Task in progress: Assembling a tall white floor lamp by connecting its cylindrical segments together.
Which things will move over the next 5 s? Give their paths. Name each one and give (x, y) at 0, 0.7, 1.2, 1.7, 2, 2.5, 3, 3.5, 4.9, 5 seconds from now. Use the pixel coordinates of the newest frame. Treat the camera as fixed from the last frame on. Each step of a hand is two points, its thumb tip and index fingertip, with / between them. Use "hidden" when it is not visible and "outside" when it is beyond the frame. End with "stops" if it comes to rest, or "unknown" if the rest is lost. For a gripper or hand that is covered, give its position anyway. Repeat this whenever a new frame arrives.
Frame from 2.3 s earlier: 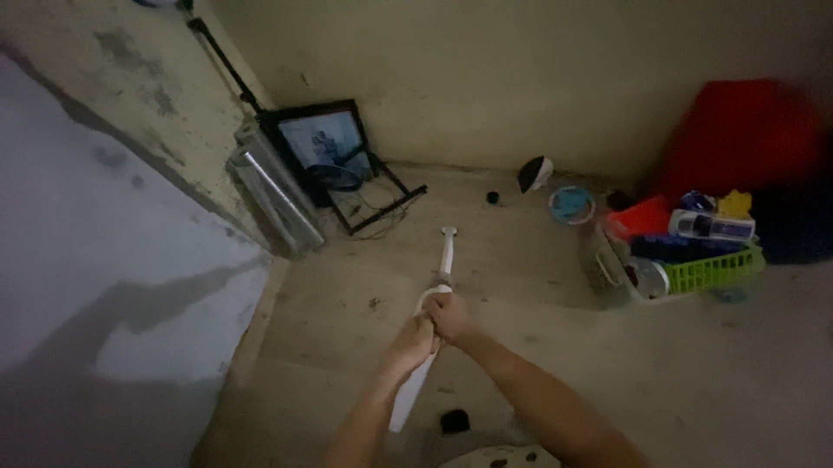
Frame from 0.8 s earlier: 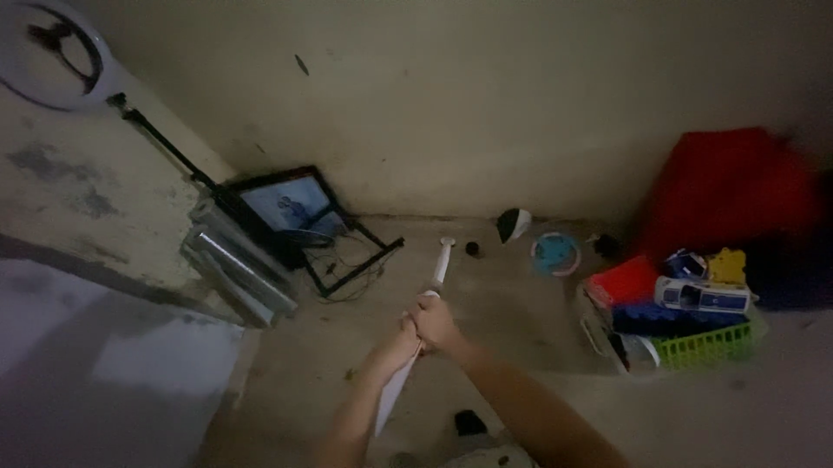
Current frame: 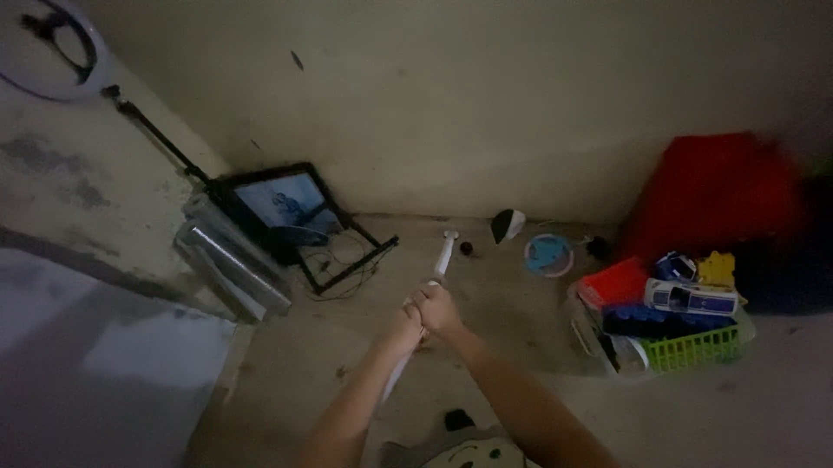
white stick vacuum cleaner: (426, 299) (420, 315) (417, 309) (413, 307) (417, 304) (407, 298) (405, 290) (402, 297) (430, 317) (433, 319)
left hand: (419, 307)/(424, 324) (414, 327)/(418, 356) (414, 324)/(416, 348) (413, 328)/(410, 343) (416, 324)/(418, 338) (401, 306)/(412, 339) (396, 302)/(407, 331) (397, 308)/(406, 332) (416, 334)/(415, 349) (419, 332)/(422, 357)
right hand: (415, 293)/(415, 302) (411, 317)/(414, 330) (408, 320)/(410, 325) (405, 314)/(404, 326) (411, 310)/(410, 321) (396, 308)/(402, 311) (393, 303)/(398, 302) (396, 303)/(396, 315) (412, 337)/(415, 324) (416, 328)/(421, 327)

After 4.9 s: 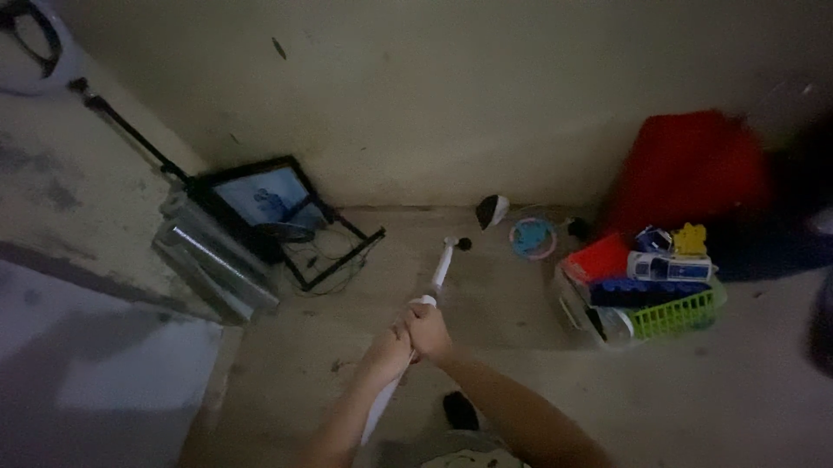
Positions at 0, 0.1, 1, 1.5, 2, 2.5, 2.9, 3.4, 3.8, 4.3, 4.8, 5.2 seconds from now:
white stick vacuum cleaner: (420, 311) (424, 313) (432, 312) (441, 365) (458, 393) (471, 355) (474, 330) (485, 331) (500, 341) (499, 331) (501, 362) (493, 383)
small round black object: (465, 243) (465, 243) (465, 243) (465, 243) (465, 243) (519, 293) (523, 252) (465, 227) stops
left hand: (407, 328)/(406, 343) (410, 326)/(413, 351) (422, 325)/(423, 344) (435, 379)/(437, 418) (453, 410)/(455, 431) (465, 374)/(467, 406) (468, 348)/(472, 377) (474, 344)/(477, 372) (490, 349)/(496, 366) (489, 344)/(489, 367) (486, 377)/(484, 412) (476, 402)/(480, 433)
right hand: (402, 332)/(406, 319) (407, 322)/(411, 322) (419, 327)/(422, 327) (428, 361)/(429, 382) (449, 396)/(454, 413) (459, 360)/(459, 371) (462, 338)/(465, 348) (469, 332)/(468, 342) (490, 339)/(487, 347) (489, 331)/(484, 340) (482, 363)/(480, 367) (476, 383)/(473, 393)

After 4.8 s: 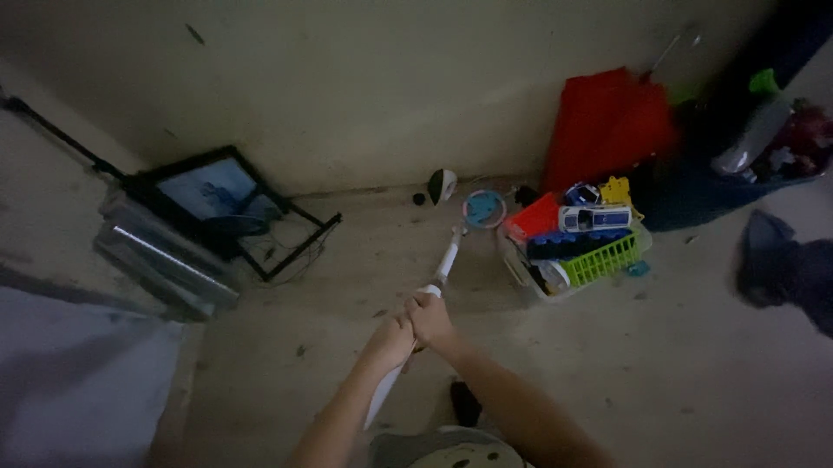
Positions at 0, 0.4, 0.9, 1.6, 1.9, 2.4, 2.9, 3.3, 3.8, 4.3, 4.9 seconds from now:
white stick vacuum cleaner: (424, 300) (415, 318) (410, 337) (392, 359) (411, 348) (421, 348) (429, 346) (435, 339) (454, 416) outside (452, 360)
left hand: (408, 313)/(410, 346) (398, 336)/(406, 364) (403, 366)/(400, 374) (384, 390)/(379, 393) (406, 375)/(402, 386) (403, 377)/(407, 409) (416, 370)/(429, 410) (429, 359)/(440, 384) (448, 447)/outside outside (453, 383)/(463, 403)
right hand: (408, 304)/(408, 309) (399, 319)/(400, 331) (400, 346)/(396, 355) (383, 366)/(380, 379) (401, 357)/(397, 365) (403, 361)/(404, 372) (413, 355)/(416, 366) (423, 348)/(427, 358) (442, 424)/(441, 432) outside (448, 368)/(447, 374)

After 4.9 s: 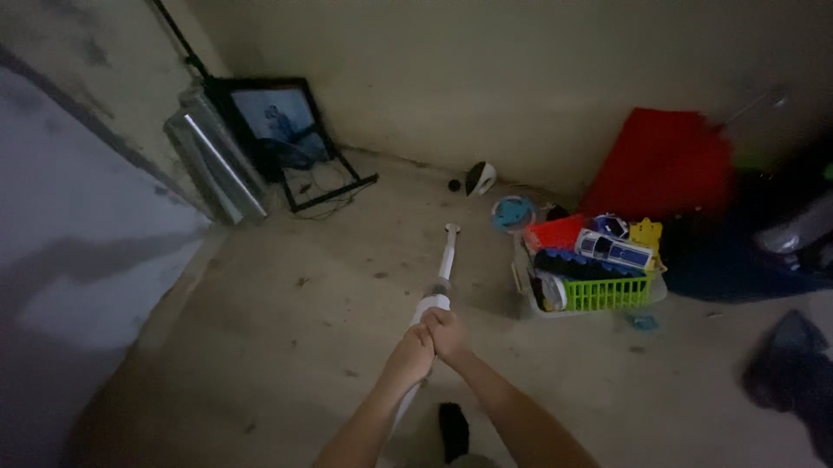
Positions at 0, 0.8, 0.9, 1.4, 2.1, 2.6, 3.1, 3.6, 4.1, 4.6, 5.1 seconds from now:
white stick vacuum cleaner: (432, 308) (442, 366) (443, 381) (451, 375) (438, 352) (387, 391) (390, 367) (396, 331) (380, 368) (397, 374) (404, 333)
left hand: (427, 325)/(430, 348) (432, 383)/(433, 411) (431, 400)/(432, 421) (440, 394)/(444, 419) (432, 375)/(426, 386) (372, 417)/(379, 425) (378, 390)/(382, 397) (397, 369)/(393, 374) (378, 406)/(372, 398) (404, 405)/(410, 388) (414, 347)/(418, 343)
right hand: (426, 315)/(424, 322) (433, 372)/(431, 384) (435, 389)/(428, 396) (443, 382)/(437, 391) (428, 365)/(430, 364) (377, 399)/(375, 410) (385, 375)/(380, 387) (391, 342)/(388, 353) (372, 381)/(370, 398) (395, 365)/(398, 382) (424, 331)/(420, 325)

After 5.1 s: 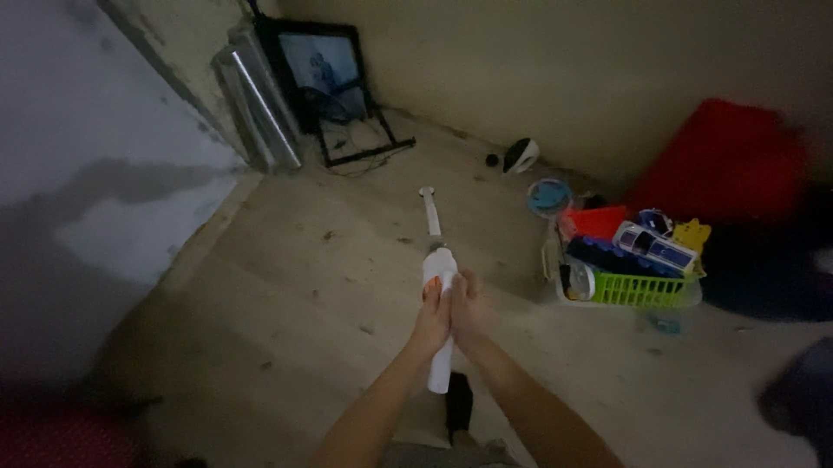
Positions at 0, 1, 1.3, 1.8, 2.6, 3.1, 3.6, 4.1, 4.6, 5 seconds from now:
white stick vacuum cleaner: (439, 277) (424, 267) (423, 258) (415, 273) (375, 379) (383, 362) (434, 416) outside (469, 413) (454, 350)
left hand: (446, 291)/(449, 290) (434, 270)/(434, 256) (437, 267)/(436, 249) (427, 273)/(426, 260) (382, 391)/(389, 363) (392, 375)/(396, 347) (452, 432)/(448, 397) outside/(490, 465) (492, 436)/(482, 402) (477, 365)/(469, 340)
right hand: (459, 276)/(455, 272) (450, 261)/(431, 258) (448, 253)/(434, 259) (441, 269)/(431, 279) (400, 374)/(389, 364) (405, 358)/(392, 349) (460, 405)/(442, 404) outside/(491, 443) (497, 407)/(475, 396) (483, 347)/(467, 338)

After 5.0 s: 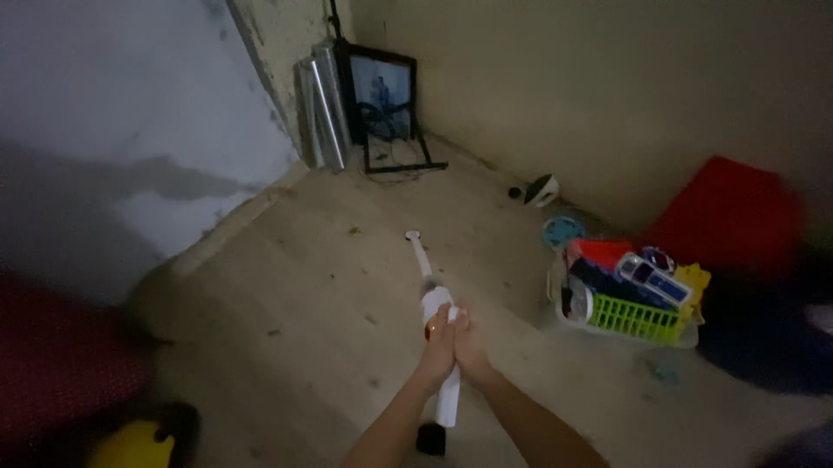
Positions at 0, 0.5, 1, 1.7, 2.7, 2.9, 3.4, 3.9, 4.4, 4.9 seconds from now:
white stick vacuum cleaner: (437, 309) (432, 296) (474, 363) (465, 335) (453, 325) (461, 360) (468, 378) (461, 357) (461, 367) (482, 414)
left hand: (452, 319)/(452, 304) (447, 298)/(446, 287) (500, 370)/(490, 352) (490, 340)/(486, 321) (474, 330)/(468, 312) (484, 362)/(474, 340) (496, 383)/(485, 363) (485, 363)/(478, 344) (486, 376)/(477, 353) (511, 417)/(500, 390)
right hand: (462, 311)/(452, 308) (455, 296)/(437, 305) (498, 353)/(486, 343) (491, 328)/(475, 327) (480, 314)/(464, 313) (488, 344)/(471, 346) (500, 367)/(482, 365) (490, 349)/(476, 341) (489, 357)/(480, 347) (513, 394)/(496, 384)

